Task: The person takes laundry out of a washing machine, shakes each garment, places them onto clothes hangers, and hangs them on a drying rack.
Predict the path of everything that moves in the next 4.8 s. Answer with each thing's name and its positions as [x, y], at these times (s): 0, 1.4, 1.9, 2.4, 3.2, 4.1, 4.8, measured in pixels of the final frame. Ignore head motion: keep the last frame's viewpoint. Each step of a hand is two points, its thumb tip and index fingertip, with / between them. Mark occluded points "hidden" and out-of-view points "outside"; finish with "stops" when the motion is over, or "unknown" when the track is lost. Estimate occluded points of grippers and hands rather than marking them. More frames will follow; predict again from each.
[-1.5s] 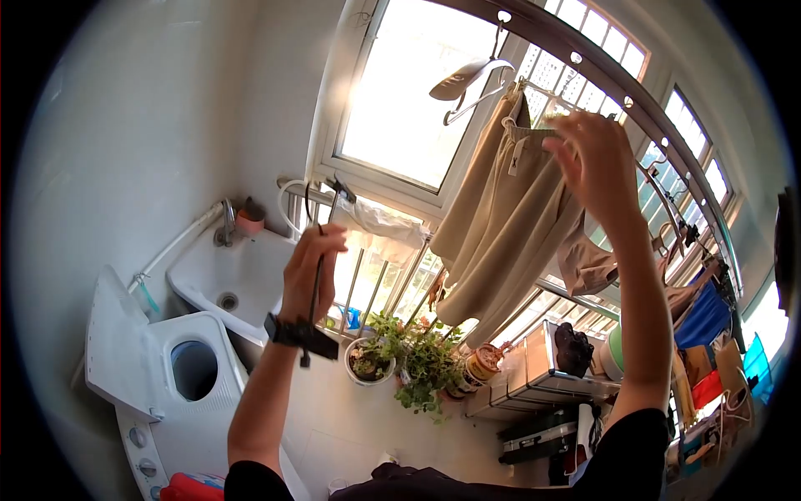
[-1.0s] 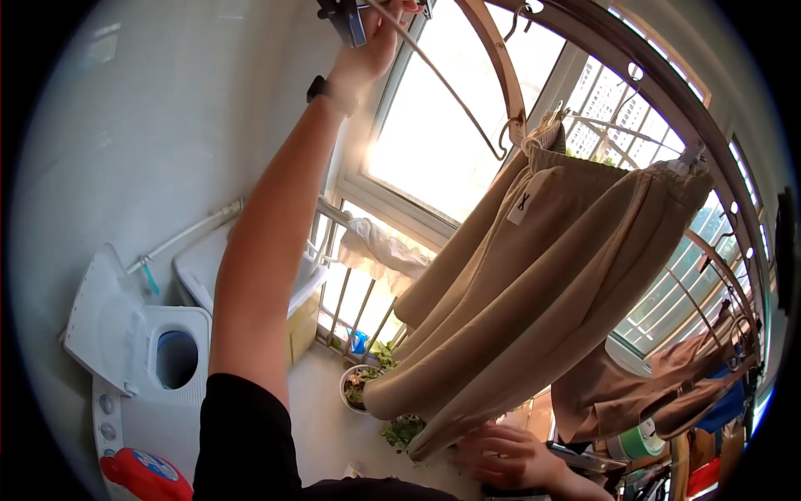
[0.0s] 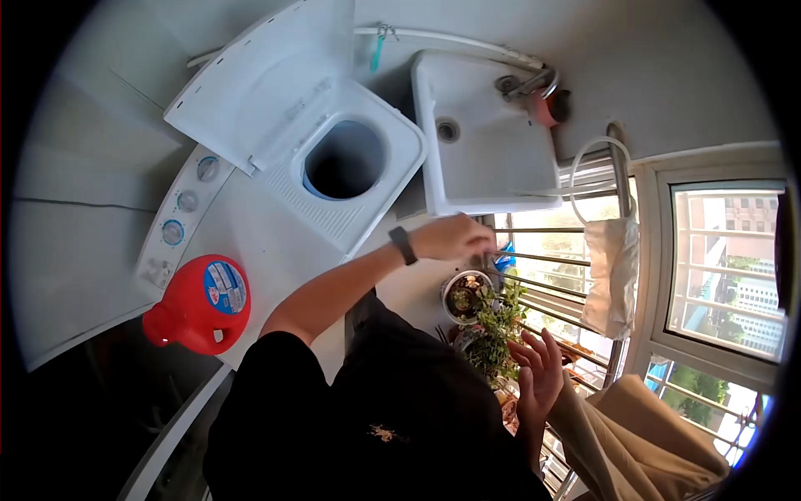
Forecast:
black T-shirt with white print: hidden [351, 155] [453, 336] [429, 389] outside outside outside
left hand: [486, 245]/[485, 247] [355, 150]/[345, 149] [468, 464]/[490, 468] [420, 461]/[446, 471] [365, 489]/[398, 486] [323, 468]/[336, 466] [410, 424]/[415, 421]
right hand: [522, 368]/[544, 331] [463, 320]/[461, 311] [464, 339]/[484, 322] [471, 442]/[489, 433] outside outside outside

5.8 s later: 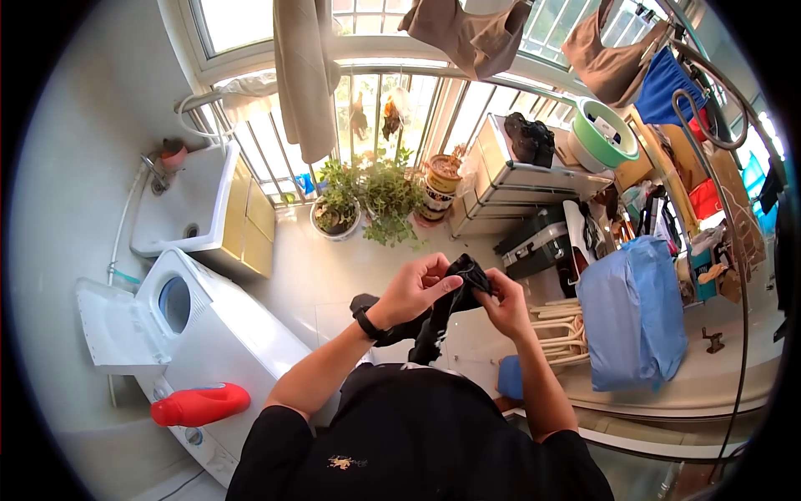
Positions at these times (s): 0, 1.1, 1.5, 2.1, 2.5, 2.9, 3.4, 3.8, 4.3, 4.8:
black T-shirt with white print: [441, 304] [446, 315] [473, 303] [478, 248] [449, 275] [446, 295] [449, 275] [455, 277] [446, 260] [441, 287]
left hand: [458, 282]/[454, 281] [426, 292]/[441, 270] [361, 288]/[361, 291] [340, 220]/[342, 218] [345, 187]/[342, 184] [338, 246]/[342, 244] [341, 211]/[347, 204] [337, 235]/[341, 227] [308, 216]/[315, 202] [321, 246]/[325, 232]
right hand: [473, 291]/[473, 281] [472, 294]/[469, 292] [566, 270]/[565, 268] [578, 302]/[578, 297] [591, 270]/[591, 264] [562, 314]/[557, 307] [594, 295]/[596, 287] [604, 294]/[602, 288] [616, 291]/[617, 281] [587, 301]/[589, 292]

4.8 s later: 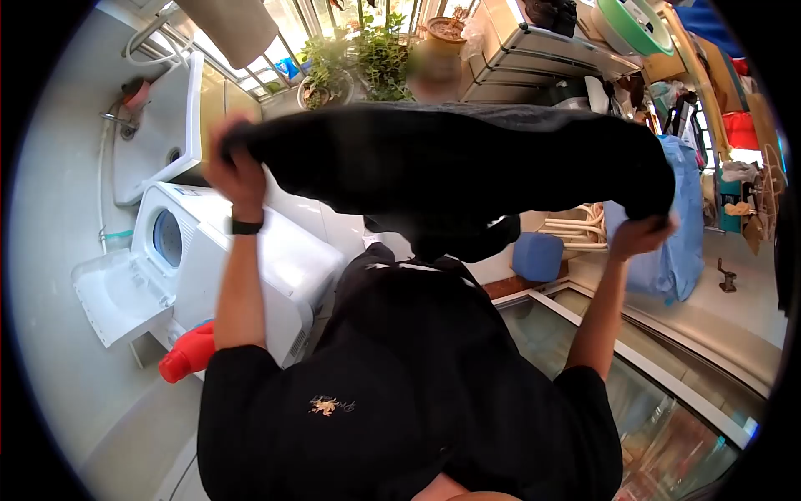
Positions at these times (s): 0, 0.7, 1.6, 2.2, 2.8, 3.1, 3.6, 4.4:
black T-shirt with white print: [444, 165] [405, 177] [478, 216] [435, 194] [448, 201] [478, 193] [429, 119] [431, 167]
left hand: [283, 133]/[284, 116] [304, 148]/[315, 146] [389, 182]/[397, 178] [394, 177]/[398, 173] [375, 168]/[384, 167] [403, 148]/[410, 142] [206, 68]/[200, 50] [269, 132]/[275, 121]
right hand: [623, 198]/[626, 188] [533, 206]/[528, 201] [559, 197]/[549, 195] [540, 195]/[528, 191] [536, 193]/[525, 192] [581, 197]/[575, 199] [670, 154]/[662, 149] [594, 179]/[589, 163]

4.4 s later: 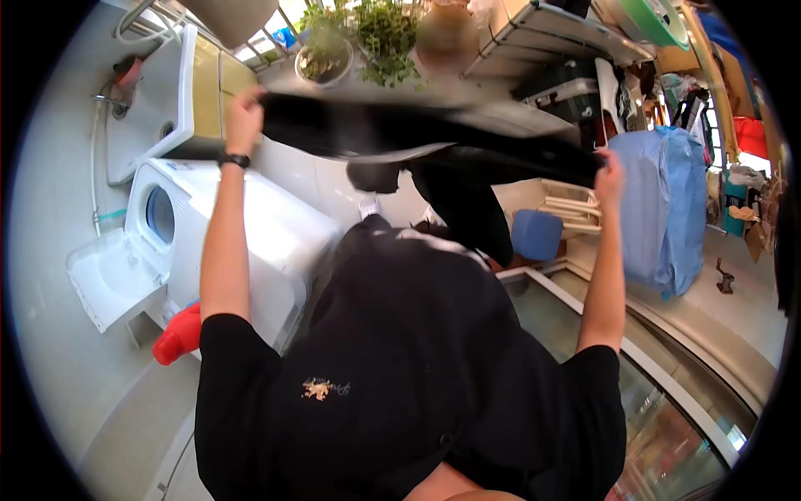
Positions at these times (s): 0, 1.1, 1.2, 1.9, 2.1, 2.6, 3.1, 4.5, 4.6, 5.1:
black T-shirt with white print: [432, 140] [461, 153] [416, 156] [430, 154] [389, 156] [415, 173] [429, 145] [475, 141] [476, 158] [420, 110]
left hand: [261, 103]/[267, 92] [285, 129]/[307, 116] [244, 118]/[251, 107] [256, 128]/[269, 113] [217, 119]/[224, 106] [272, 137]/[283, 137] [256, 118]/[266, 107] [300, 156]/[296, 154] [287, 154]/[285, 150] [269, 135]/[276, 126]
right hand: [601, 164]/[597, 147] [603, 174]/[601, 166] [580, 163]/[574, 155] [591, 184]/[595, 184] [557, 198]/[558, 193] [565, 211]/[562, 205] [584, 188]/[579, 180] [656, 168]/[653, 157] [656, 166]/[653, 153] [599, 179]/[599, 170]

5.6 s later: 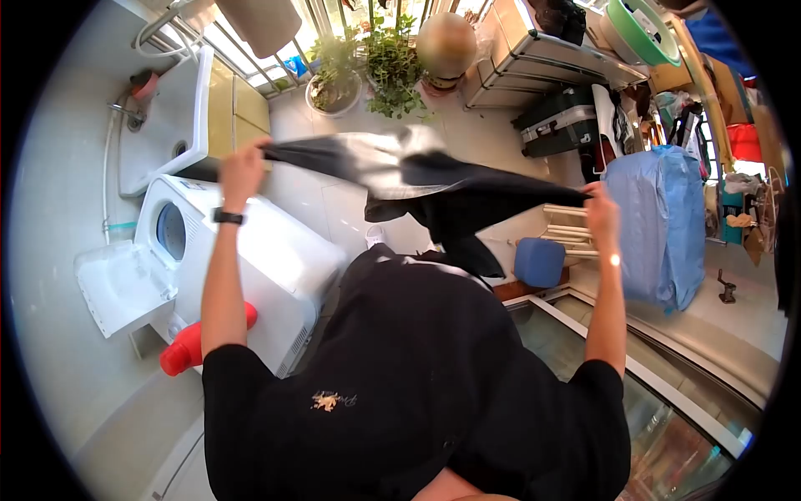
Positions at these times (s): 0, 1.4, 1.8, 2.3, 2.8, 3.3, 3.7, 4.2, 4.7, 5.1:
black T-shirt with white print: [432, 188] [439, 170] [455, 182] [452, 167] [440, 208] [456, 164] [454, 180] [456, 158] [439, 188] [445, 284]
left hand: [249, 149]/[260, 141] [263, 152]/[272, 145] [263, 154]/[277, 149] [320, 166]/[324, 167] [285, 144]/[294, 143] [233, 151]/[243, 154] [242, 148]/[255, 146] [236, 140]/[247, 133] [328, 134]/[338, 135] [287, 250]/[297, 236]
right hand: [603, 194]/[599, 182] [624, 196]/[625, 186] [660, 210]/[666, 199] [635, 212]/[636, 203] [620, 197]/[625, 183] [645, 211]/[647, 199] [641, 206]/[642, 198] [671, 210]/[673, 200] [559, 184]/[554, 178] [670, 249]/[674, 231]

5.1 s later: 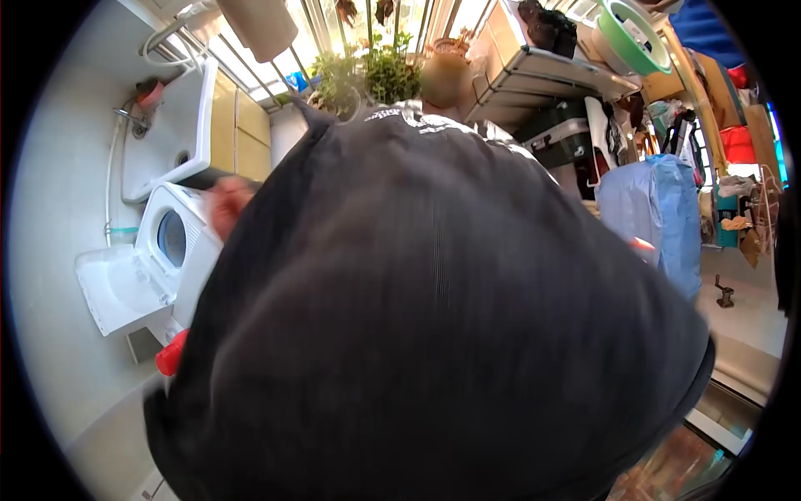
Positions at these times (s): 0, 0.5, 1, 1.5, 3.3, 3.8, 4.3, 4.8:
black T-shirt with white print: [432, 288] [419, 180] [385, 147] [329, 124] [438, 174] [419, 175] [402, 177] [388, 172]
wide brown hanger: hidden hidden hidden hidden hidden hidden [737, 403] [502, 233]
left hand: [282, 253]/[292, 241] [277, 115]/[280, 94] [350, 56]/[440, 64] [316, 42]/[413, 40] [456, 130]/[472, 123] unknown
right hand: [660, 252]/[663, 234] [611, 203]/[589, 166] [479, 235]/[490, 204] [392, 174]/[391, 143] unknown

